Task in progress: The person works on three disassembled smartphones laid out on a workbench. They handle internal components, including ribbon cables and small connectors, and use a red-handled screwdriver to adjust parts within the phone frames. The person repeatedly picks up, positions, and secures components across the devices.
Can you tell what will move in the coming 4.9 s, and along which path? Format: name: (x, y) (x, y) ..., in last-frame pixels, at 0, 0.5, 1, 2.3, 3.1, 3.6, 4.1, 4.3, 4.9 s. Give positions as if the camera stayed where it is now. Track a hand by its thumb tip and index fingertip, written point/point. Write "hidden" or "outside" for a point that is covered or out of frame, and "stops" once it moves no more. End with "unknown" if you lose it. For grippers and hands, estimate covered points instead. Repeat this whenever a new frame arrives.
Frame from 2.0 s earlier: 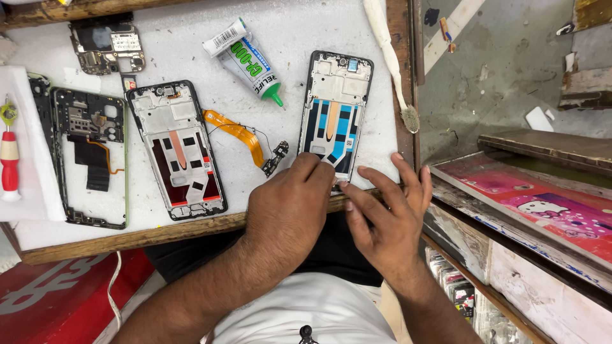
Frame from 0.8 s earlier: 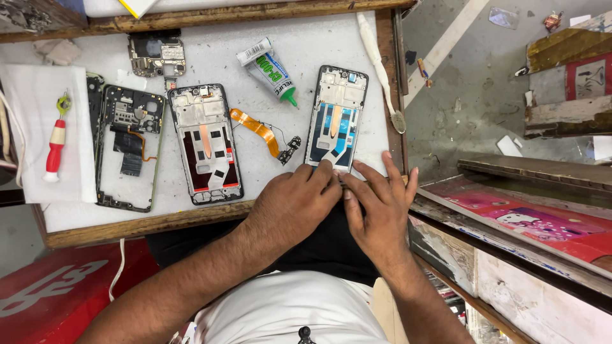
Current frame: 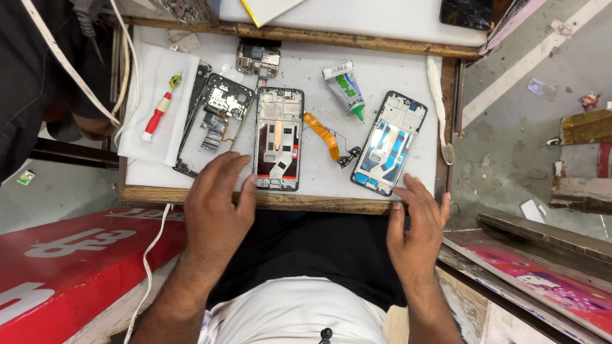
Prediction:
phone frame with blue film: (389, 143) (389, 143) (379, 144) stops
glue tube with green nozzle: (345, 90) (345, 90) (345, 90) (336, 72) outside outside stops
orange ribbon cable with small circuit board: (328, 139) (328, 139) (324, 131) (321, 145) (309, 149) (308, 142) (350, 164) (348, 156) (343, 162)
thin white antenna wire: hidden hidden hidden hidden hidden hidden (371, 164) (377, 157) (384, 171)
left hand: (255, 178)/(245, 157) (349, 202)/(363, 185) (368, 192)/(359, 185) (299, 157)/(296, 151) (292, 177)/(286, 166) (296, 171)/(291, 158) (348, 192)/(349, 171) (348, 185)/(347, 165) (338, 189)/(340, 168)
right hand: (398, 204)/(394, 192) (403, 303)/(404, 292) (418, 181)/(427, 156) (328, 86)/(343, 26) (371, 5)/outside (386, 130)/(369, 131) (356, 175)/(355, 174) (365, 169)/(364, 164) (371, 175)/(369, 173)

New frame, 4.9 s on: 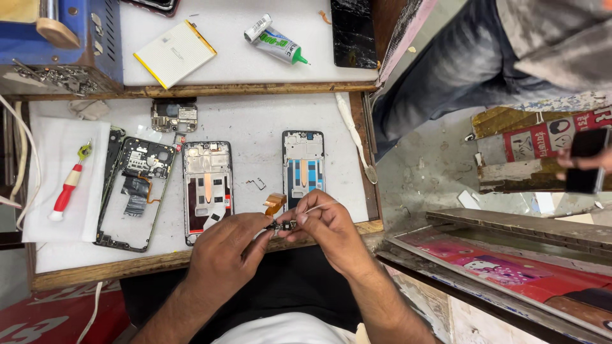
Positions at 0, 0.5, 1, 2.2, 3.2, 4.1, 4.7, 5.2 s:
orange ribbon cable with small circuit board: (274, 207) (271, 203) (300, 201) (280, 189) (268, 139) stops
thin white antenna wire: (317, 206) (302, 211) (371, 185) hidden (298, 98) stops
left hand: (271, 238)/(267, 219) (269, 241)/(271, 221) (296, 226)/(301, 210) (275, 211)/(279, 197) (126, 231)/(120, 220) (197, 228)/(194, 220) (279, 235)/(279, 214) (285, 243)/(284, 221)
right hand: (302, 216)/(299, 215) (317, 209)/(307, 196) (351, 213)/(350, 205) (329, 231)/(328, 213) (323, 229)/(324, 211) (335, 222)/(337, 222) (343, 205)/(339, 206) (333, 212)/(332, 203)

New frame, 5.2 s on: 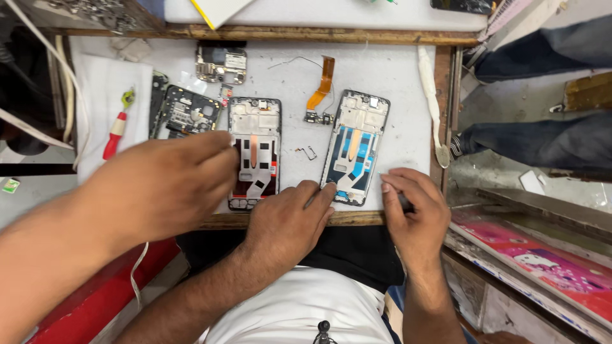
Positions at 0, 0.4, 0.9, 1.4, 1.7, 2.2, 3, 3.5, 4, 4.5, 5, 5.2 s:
small grey metal blade: hidden hidden hidden hidden hidden hidden hidden hidden hidden (299, 187) (328, 198) hidden
left hand: (328, 211)/(330, 188) (272, 204)/(269, 186) (231, 197)/(226, 181) (223, 200)/(216, 186) (240, 204)/(233, 183) (79, 163)/(65, 153) (67, 26)/(56, 20) (112, 38)/(101, 39) (141, 87)/(143, 86) (296, 195)/(297, 178) (322, 204)/(330, 190) (325, 202)/(339, 185)
right hand: (386, 185)/(387, 175) (394, 184)/(403, 192) (414, 187)/(408, 177) (391, 182)/(400, 186) (398, 182)/(400, 185) (387, 200)/(376, 196) (357, 200)/(347, 191) (360, 201)/(352, 189) (347, 201)/(342, 192) (326, 222)/(329, 193) (376, 197)/(376, 185) (366, 203)/(373, 191)

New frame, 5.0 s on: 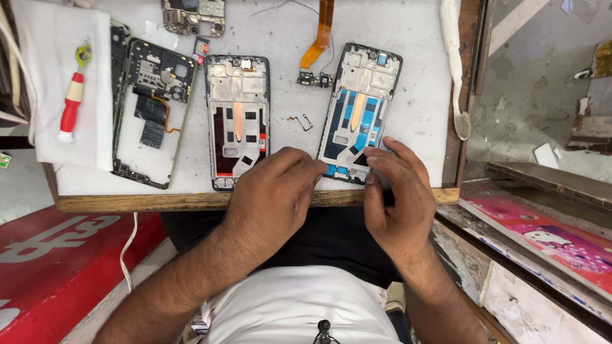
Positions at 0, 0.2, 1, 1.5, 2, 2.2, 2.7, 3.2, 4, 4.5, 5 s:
left hand: (314, 182)/(322, 166) (317, 180)/(332, 161) (326, 174)/(336, 159) stops
right hand: (374, 173)/(374, 160) (363, 180)/(370, 167) (356, 189)/(345, 178) (361, 190)/(343, 179) (358, 189)/(343, 179) (357, 189)/(343, 179) (356, 189)/(343, 179) (357, 188)/(343, 180) (357, 189)/(342, 179) (354, 186)/(340, 175) (361, 191)/(345, 179)

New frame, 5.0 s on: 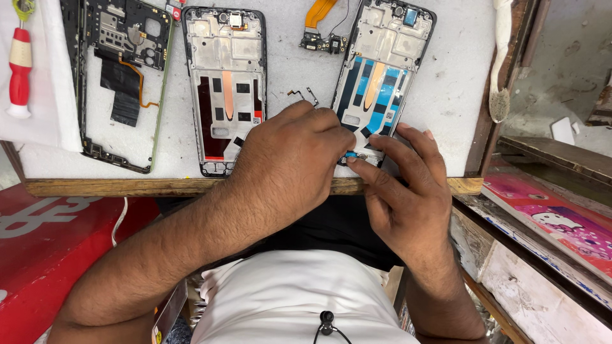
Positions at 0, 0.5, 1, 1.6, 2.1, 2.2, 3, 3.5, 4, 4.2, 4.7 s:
small grey metal blade: hidden hidden (347, 163) hidden hidden hidden (299, 75) stops
small blue protective film piece: (351, 155) (351, 155) (351, 155) (351, 155) (351, 155) (351, 155) (351, 155) (341, 155) (326, 145) (315, 139) (242, 130)
left hand: (328, 157)/(341, 141) (335, 168)/(338, 151) (332, 159)/(340, 148) (328, 153)/(337, 142) (318, 129)/(327, 106) (294, 114)/(305, 89) (334, 164)/(328, 148) (341, 170)/(326, 152) (313, 150)/(302, 144) (302, 148)/(292, 140) (222, 140)/(211, 133)
right hand: (368, 177)/(352, 164) (379, 170)/(368, 156) (362, 170)/(357, 156) (350, 166)/(352, 159) (349, 186)/(337, 164) (346, 191)/(337, 162) (377, 186)/(358, 160) (367, 183)/(344, 155) (370, 183)/(344, 152) (365, 180)/(342, 152) (344, 178)/(339, 153)

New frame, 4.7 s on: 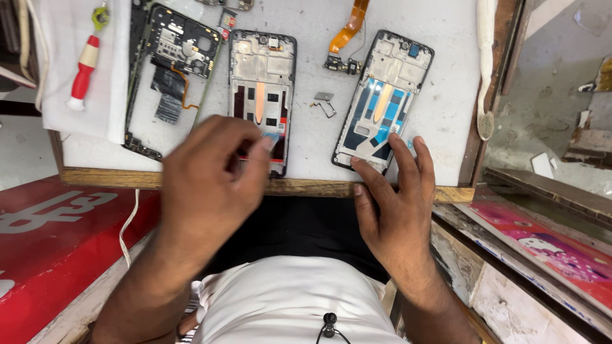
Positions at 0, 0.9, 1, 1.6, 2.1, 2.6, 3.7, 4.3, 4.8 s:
small grey metal blade: (323, 96) (323, 96) (323, 96) (325, 133) (327, 164) hidden hidden hidden hidden
small blue protective film piece: (271, 140) (135, 118) stops
left hand: (263, 143)/(255, 137) (217, 112)/(213, 99) (276, 110)/(278, 97) (306, 115)/(306, 104) (330, 166)/(327, 155) (323, 157)/(342, 147) (331, 166)/(341, 153) (332, 164)/(343, 151) (329, 159)/(341, 146)
right hand: (359, 186)/(356, 164) (397, 177)/(385, 162) stops

